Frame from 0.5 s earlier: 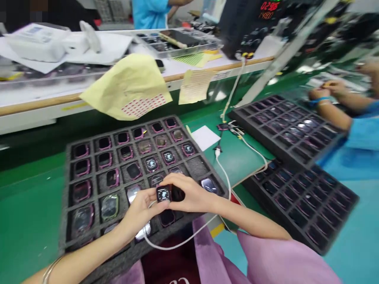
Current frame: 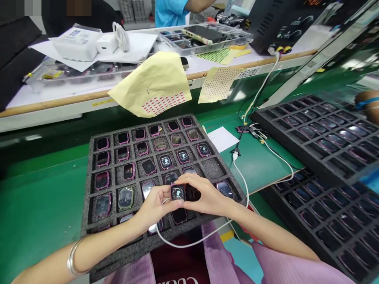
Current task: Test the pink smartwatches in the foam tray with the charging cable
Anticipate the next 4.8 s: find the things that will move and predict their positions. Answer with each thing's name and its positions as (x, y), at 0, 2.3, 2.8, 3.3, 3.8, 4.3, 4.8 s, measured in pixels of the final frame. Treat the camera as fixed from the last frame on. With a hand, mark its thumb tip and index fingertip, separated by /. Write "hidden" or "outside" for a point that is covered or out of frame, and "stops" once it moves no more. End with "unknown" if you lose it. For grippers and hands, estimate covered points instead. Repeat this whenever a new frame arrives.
black charging dock with white cable: (174, 195) (165, 198) (166, 196) (165, 198) (166, 198) (165, 199) (166, 206)
pink smartwatch: (178, 192) (216, 168) stops
pink smartwatch: (191, 173) (169, 197) (170, 193) (169, 196) (170, 195) (170, 197) (171, 204)
left hand: (188, 201)/(185, 197) (178, 211)/(174, 194) (176, 201)/(176, 199) (175, 200)/(175, 198) (176, 200)/(177, 198) (176, 205)/(177, 205) (174, 213)/(177, 215)
right hand: (179, 202)/(175, 186) (168, 213)/(165, 192) (169, 205)/(164, 188) (168, 204)/(164, 189) (168, 203)/(164, 189) (173, 208)/(164, 191) (177, 212)/(166, 195)

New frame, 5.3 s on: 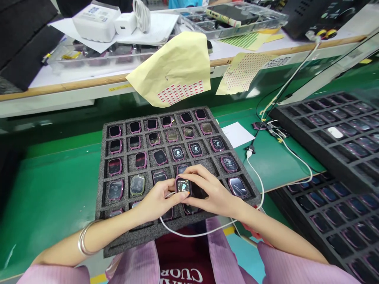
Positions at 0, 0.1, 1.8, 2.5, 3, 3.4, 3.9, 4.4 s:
black charging dock with white cable: (179, 189) (179, 186) hidden (165, 190) (165, 191) (165, 190) (154, 185) (146, 188)
pink smartwatch: (184, 187) (191, 182) (207, 166) stops
pink smartwatch: (182, 170) (182, 170) (170, 196) (167, 189) (167, 189) (168, 189) (184, 171) hidden
right hand: (185, 198)/(179, 177) (192, 191)/(187, 171) (167, 206)/(165, 187) (168, 199)/(164, 183) (168, 200)/(164, 183) (169, 200)/(164, 183) (185, 179)/(179, 166) (162, 182)/(161, 173)

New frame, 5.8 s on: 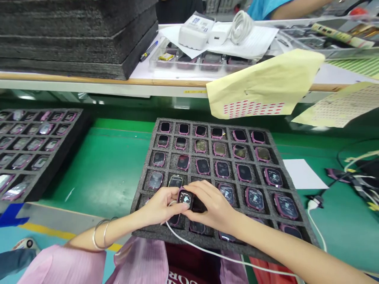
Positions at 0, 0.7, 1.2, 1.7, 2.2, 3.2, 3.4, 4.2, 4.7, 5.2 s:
black charging dock with white cable: (182, 200) (182, 202) (181, 192) (171, 199) (169, 195) (168, 200) (168, 201) (168, 198) (170, 195) (167, 192)
pink smartwatch: (185, 199) (187, 201) (194, 193) (197, 192) stops
green-cased smartwatch: (175, 183) (175, 183) (175, 183) (175, 183) (182, 188) (175, 197) (174, 199) (175, 195) (182, 181) (180, 188)
left hand: (193, 206)/(187, 203) (193, 208)/(188, 206) (192, 212)/(190, 198) (176, 212)/(177, 202) (177, 217)/(179, 198) (183, 222)/(182, 199) (183, 222)/(181, 196) (183, 216)/(181, 196) (177, 206)/(179, 196) (176, 211)/(177, 196)
right hand: (185, 206)/(183, 190) (184, 208)/(184, 192) (191, 203)/(191, 186) (181, 191)/(180, 184) (182, 194)/(175, 178) (177, 207)/(170, 190) (176, 207)/(169, 190) (176, 206)/(169, 187) (185, 177)/(178, 185) (185, 194)/(173, 171)

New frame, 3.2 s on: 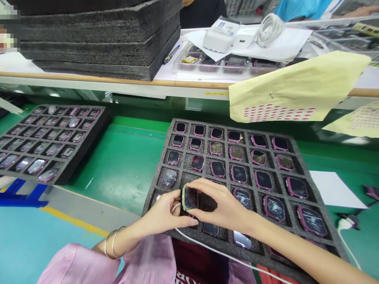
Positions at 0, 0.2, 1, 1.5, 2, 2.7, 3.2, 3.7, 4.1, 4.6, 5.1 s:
black charging dock with white cable: (183, 200) (182, 201) (182, 197) (184, 195) (182, 191) (178, 193) (182, 192) (177, 189) (174, 187) (175, 191) (176, 195)
green-cased smartwatch: (190, 197) (189, 199) (190, 196) (199, 182) (198, 188) (184, 193) (189, 187) (193, 183) (189, 191) (190, 189) (182, 196)
left hand: (199, 223)/(196, 201) (199, 223)/(195, 198) (198, 217)/(195, 197) (192, 207)/(194, 198) (192, 211)/(192, 197) (189, 210)/(190, 199) (192, 201)/(190, 199) (186, 199)/(185, 201) (183, 198)/(183, 199) (183, 201)/(183, 198) (191, 214)/(187, 199)
right hand: (192, 207)/(186, 189) (191, 207)/(185, 190) (191, 206)/(185, 186) (204, 178)/(195, 185) (204, 194)/(192, 171) (200, 201)/(179, 191) (196, 200)/(184, 189) (198, 188)/(191, 184) (194, 201)/(181, 193) (192, 203)/(183, 188) (184, 205)/(177, 189)

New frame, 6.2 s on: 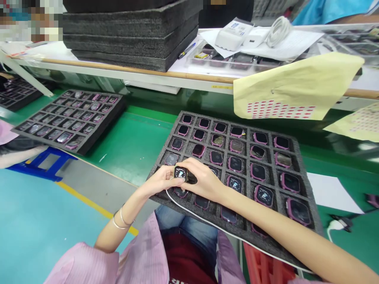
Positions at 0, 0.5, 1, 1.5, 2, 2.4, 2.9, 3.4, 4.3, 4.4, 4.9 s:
black charging dock with white cable: (178, 175) (177, 174) (181, 174) (165, 172) (165, 171) (165, 174) (168, 177) stops
green-cased smartwatch: (181, 174) (180, 171) (184, 169) (187, 162) (184, 165) (185, 165) (186, 164) (187, 163) (139, 149) stops
pink smartwatch: (171, 159) (171, 159) (171, 159) (171, 159) (177, 151) (169, 173) (170, 175) stops
left hand: (188, 181)/(182, 181) (186, 177)/(184, 179) (190, 181)/(189, 178) (171, 177)/(171, 178) (172, 181)/(172, 178) (174, 178)/(177, 169) (177, 177)/(174, 183) (177, 181)/(175, 185) (173, 179)/(170, 186) (174, 178)/(171, 185) (175, 182)/(177, 182)
right hand: (178, 181)/(176, 168) (178, 181)/(177, 166) (180, 181)/(180, 165) (179, 169)/(178, 155) (173, 158)/(173, 149) (169, 180)/(164, 167) (174, 184)/(170, 167) (187, 167)/(183, 159) (156, 150)/(155, 148) (163, 175)/(161, 159) (169, 183)/(165, 169)

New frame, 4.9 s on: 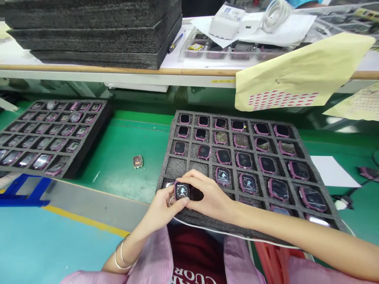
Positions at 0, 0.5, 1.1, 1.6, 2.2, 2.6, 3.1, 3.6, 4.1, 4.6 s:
left hand: (189, 196)/(189, 194) (188, 194)/(188, 194) (187, 193)/(190, 193) (182, 198)/(186, 197) (188, 194)/(188, 191) (189, 202)/(189, 195) (191, 207)/(188, 201) (187, 196)/(186, 196) (186, 197)/(184, 198) (186, 197)/(186, 196)

